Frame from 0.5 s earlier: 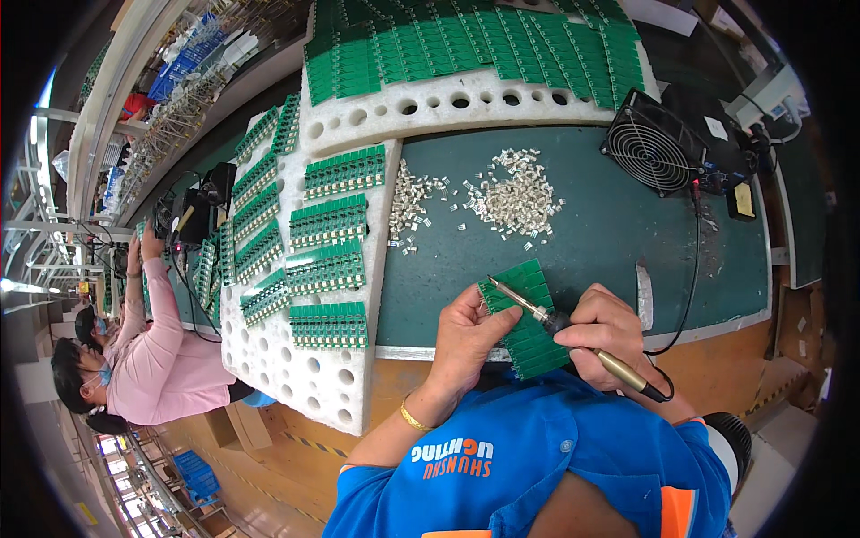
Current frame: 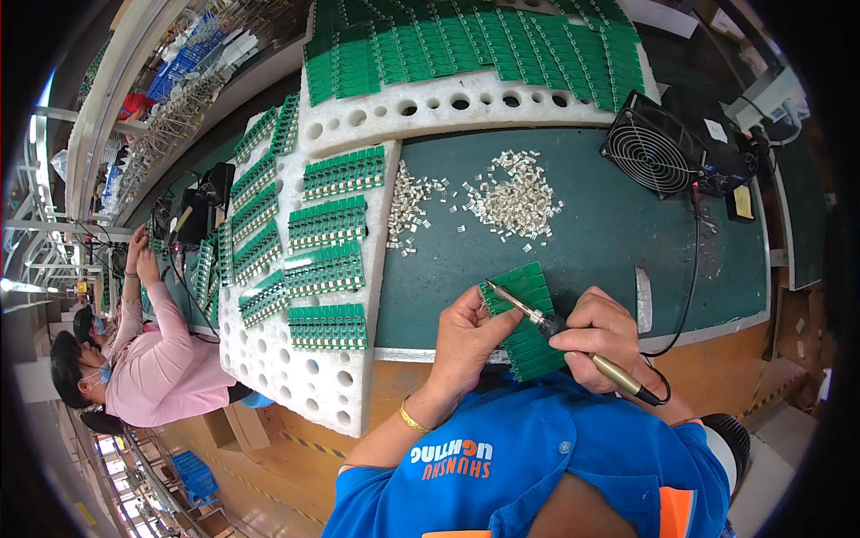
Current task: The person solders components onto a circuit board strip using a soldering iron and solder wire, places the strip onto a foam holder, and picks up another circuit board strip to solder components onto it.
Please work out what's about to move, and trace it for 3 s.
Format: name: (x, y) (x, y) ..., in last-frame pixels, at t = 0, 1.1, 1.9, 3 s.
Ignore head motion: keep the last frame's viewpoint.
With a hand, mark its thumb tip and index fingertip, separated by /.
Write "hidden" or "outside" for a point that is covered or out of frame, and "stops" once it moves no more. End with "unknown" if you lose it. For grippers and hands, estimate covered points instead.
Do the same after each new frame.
green circuit board strip: (524, 321) (535, 344) stops
gold and black soldering iron: (574, 340) (551, 279) (551, 278) (542, 281)
left hand: (516, 312)/(517, 291) (541, 324)/(537, 311) stops
right hand: (563, 350)/(558, 340) (528, 298)/(528, 271) (531, 296)/(529, 267) (527, 293)/(522, 268)

